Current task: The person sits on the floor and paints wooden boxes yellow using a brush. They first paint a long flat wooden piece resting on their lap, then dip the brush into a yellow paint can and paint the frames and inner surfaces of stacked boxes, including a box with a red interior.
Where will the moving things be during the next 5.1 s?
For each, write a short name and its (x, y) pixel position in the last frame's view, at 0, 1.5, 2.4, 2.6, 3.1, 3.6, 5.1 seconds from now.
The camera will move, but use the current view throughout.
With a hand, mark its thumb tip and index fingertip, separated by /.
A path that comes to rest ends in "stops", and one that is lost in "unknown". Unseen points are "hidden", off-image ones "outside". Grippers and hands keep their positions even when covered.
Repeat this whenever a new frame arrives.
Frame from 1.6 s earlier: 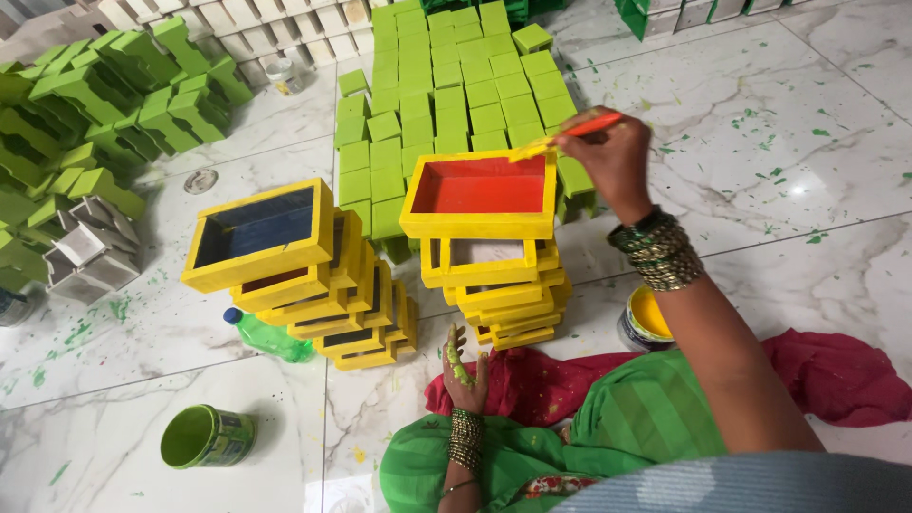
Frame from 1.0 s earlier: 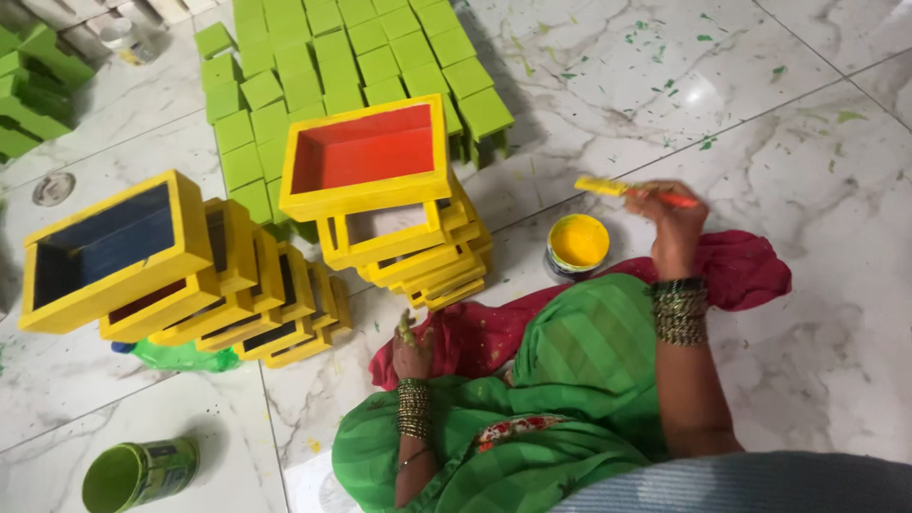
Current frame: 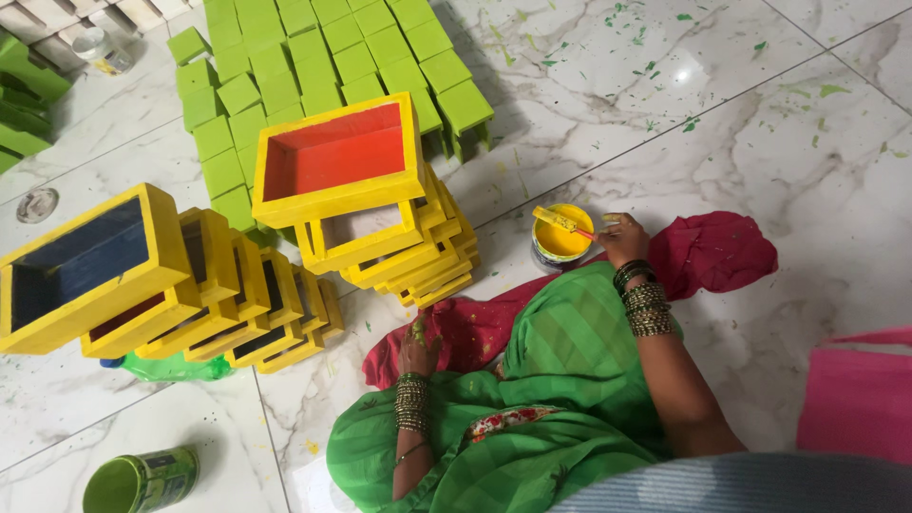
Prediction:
paintbrush with orange handle: (574, 228) (566, 209) (566, 209) (566, 209) (566, 209) (564, 207) (502, 255)
can of yellow paint: (563, 238) (555, 223) (549, 213) stops
right hand: (590, 226)/(598, 209) (532, 277)/(551, 244) (584, 211)/(599, 184) (582, 214)/(599, 184) (582, 216)/(602, 189) (580, 220)/(593, 206) (534, 260)/(537, 242)

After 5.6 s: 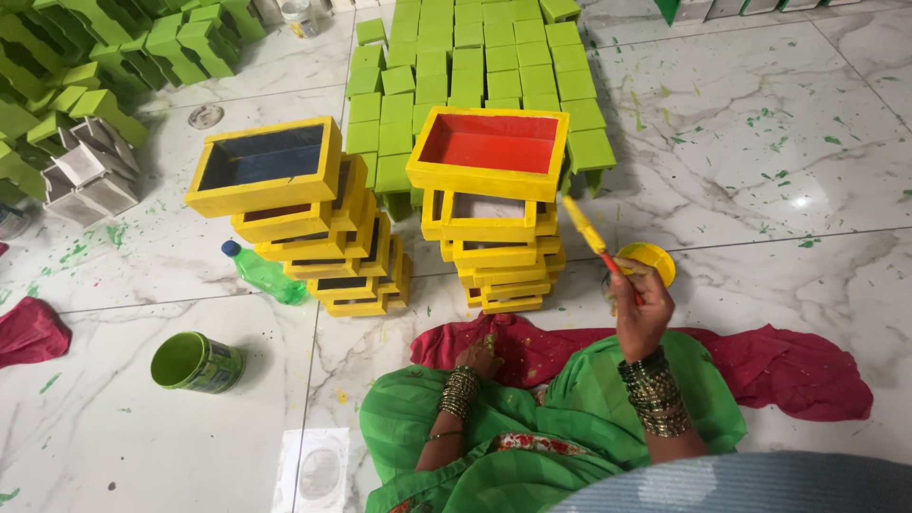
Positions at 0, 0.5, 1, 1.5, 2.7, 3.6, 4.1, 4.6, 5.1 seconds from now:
paintbrush with orange handle: (603, 252) (608, 244) (574, 282) (563, 299) (575, 307) (579, 274) (583, 290) (598, 295) (593, 247)
left hand: (507, 357)/(497, 326) (505, 357)/(494, 327) (506, 358)/(497, 328) (507, 358)/(497, 327) (510, 363)/(502, 332) (512, 366)/(503, 337) (516, 366)/(506, 336) (509, 368)/(498, 346) (519, 376)/(505, 345)
right hand: (615, 275)/(619, 261) (619, 271)/(624, 258) (586, 306)/(593, 292) (574, 321)/(577, 306) (590, 328)/(593, 316) (598, 296)/(597, 284) (598, 313)/(600, 298) (614, 320)/(614, 304) (610, 270)/(611, 254)

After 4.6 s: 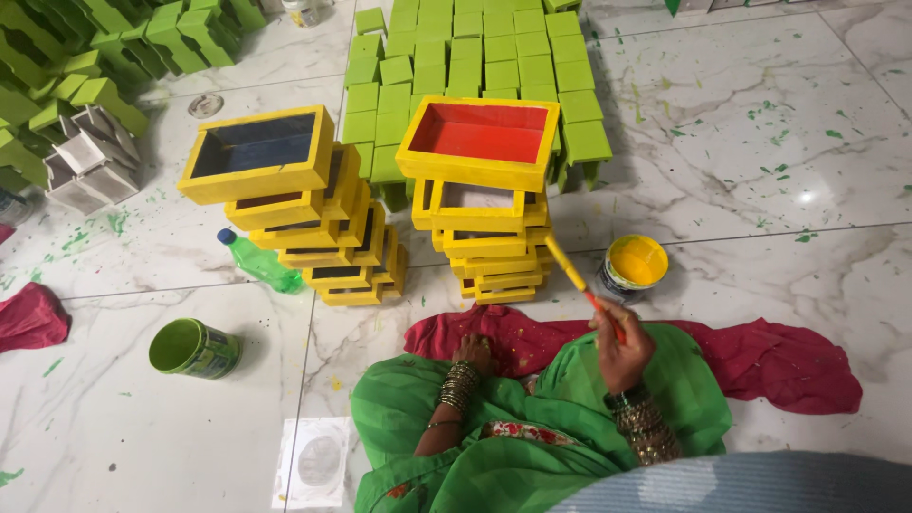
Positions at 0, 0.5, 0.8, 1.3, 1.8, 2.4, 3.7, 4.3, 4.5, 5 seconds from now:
paintbrush with orange handle: (586, 289) (581, 241) (569, 241) (588, 255) (595, 258) (598, 263) (589, 250) (574, 250) (578, 226) (573, 264)
left hand: (500, 361)/(490, 338) (510, 369)/(497, 338) (513, 370)/(499, 342) (516, 371)/(505, 343) (558, 396)/(563, 361) outside outside (445, 316)/(466, 295) (441, 314)/(442, 303) (450, 322)/(444, 310)
right hand: (601, 314)/(602, 298) (598, 265)/(600, 248) (588, 267)/(588, 251) (604, 281)/(606, 265) (609, 283)/(611, 267) (614, 291)/(615, 275) (607, 275)/(606, 258) (594, 273)/(594, 255) (602, 250)/(597, 230) (599, 279)/(581, 255)

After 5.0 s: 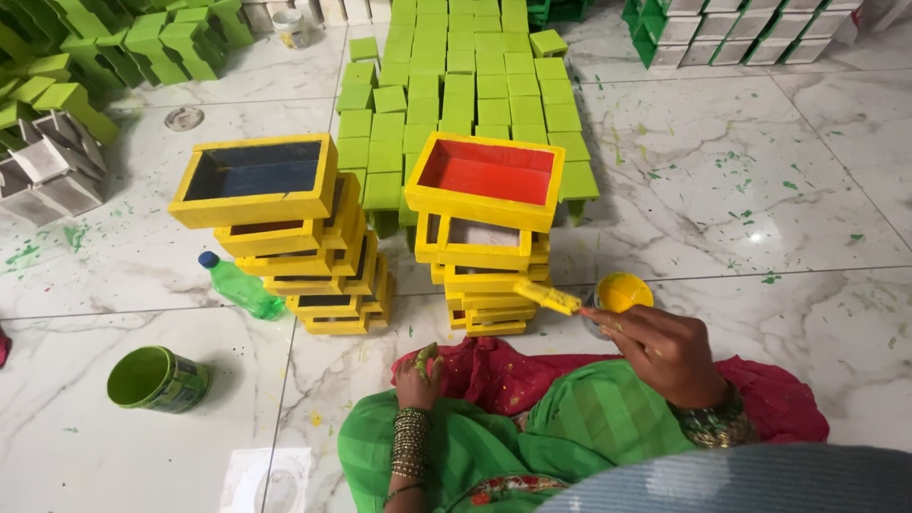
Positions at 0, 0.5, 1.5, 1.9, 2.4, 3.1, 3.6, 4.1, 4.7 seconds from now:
paintbrush with orange handle: (581, 309) (593, 296) (596, 267) (624, 212) (605, 228) (600, 268) (600, 271) (626, 289) (565, 369)
left hand: (440, 357)/(434, 343) (454, 360)/(448, 347) (462, 364)/(458, 351) (461, 366)/(457, 355) (463, 367)/(460, 356) (464, 370)/(461, 358) (466, 373)/(464, 362) (475, 381)/(468, 361) (495, 414)/(479, 393)
right hand: (606, 324)/(590, 302) (623, 311)/(619, 291) (612, 272)/(607, 260) (650, 232)/(653, 214) (628, 246)/(622, 228) (630, 286)/(625, 264) (627, 290)/(625, 269) (645, 317)/(651, 299) (586, 384)/(580, 370)

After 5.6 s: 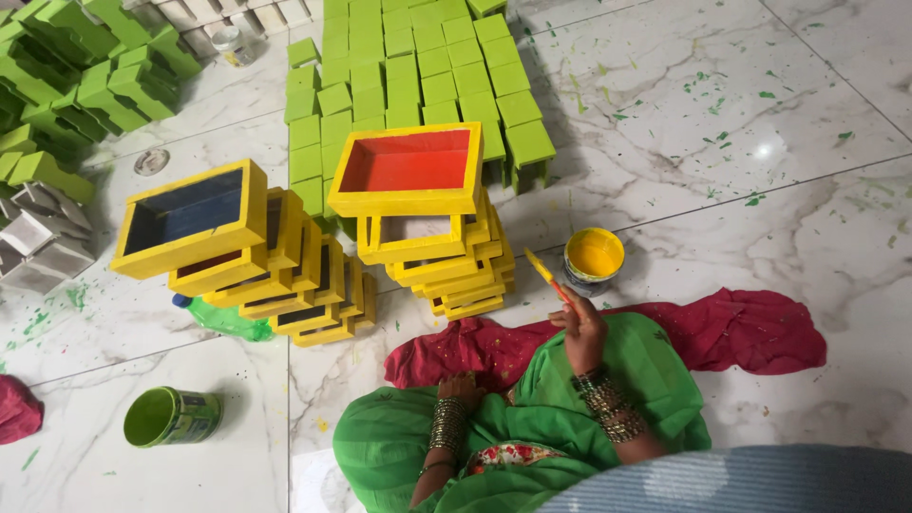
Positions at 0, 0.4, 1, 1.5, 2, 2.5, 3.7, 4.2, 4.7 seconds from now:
paintbrush with orange handle: (553, 282) (494, 331) (533, 298) (484, 323) (572, 299) (447, 316) (503, 325) (528, 277) (508, 284)
left hand: (490, 386)/(475, 368) (492, 386)/(476, 364) (493, 383)/(475, 355) (495, 380)/(472, 342) stops
right hand: (565, 307)/(561, 289) (517, 353)/(506, 334) (549, 317)/(545, 297) (512, 343)/(502, 324) (591, 331)/(583, 309) (482, 339)/(467, 321) (532, 350)/(520, 330) (554, 311)/(549, 287) (537, 316)/(528, 293)

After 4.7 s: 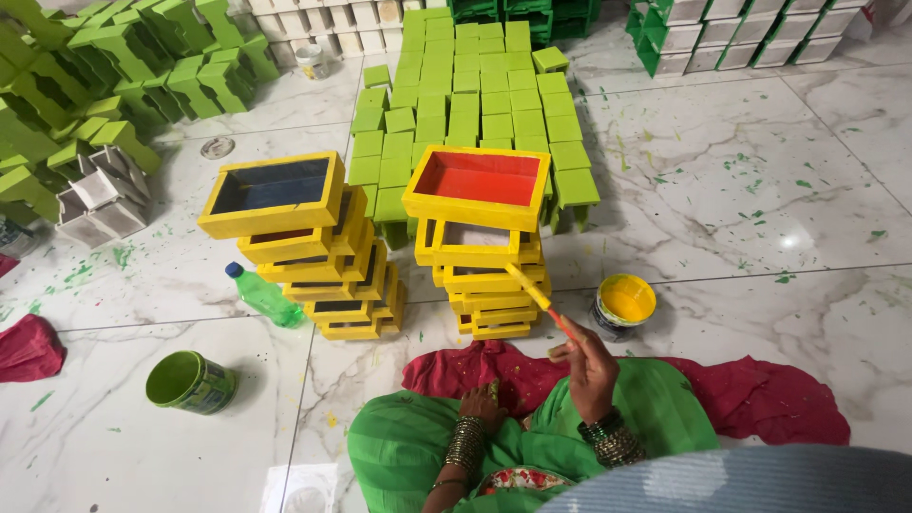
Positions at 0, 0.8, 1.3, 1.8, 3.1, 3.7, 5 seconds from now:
paintbrush with orange handle: (549, 308) (512, 352) (481, 364) (414, 294) (418, 324) (417, 322) (448, 342)
left hand: (512, 408)/(497, 370) (508, 379)/(514, 367) (493, 376)/(501, 368) (421, 319)/(410, 306) (427, 336)/(417, 331) (426, 333)/(416, 328) (452, 349)/(438, 342)
right hand: (573, 344)/(568, 320) (536, 381)/(526, 371) (505, 397)/(509, 379) (533, 395)/(538, 376) (534, 394)/(538, 380) stops

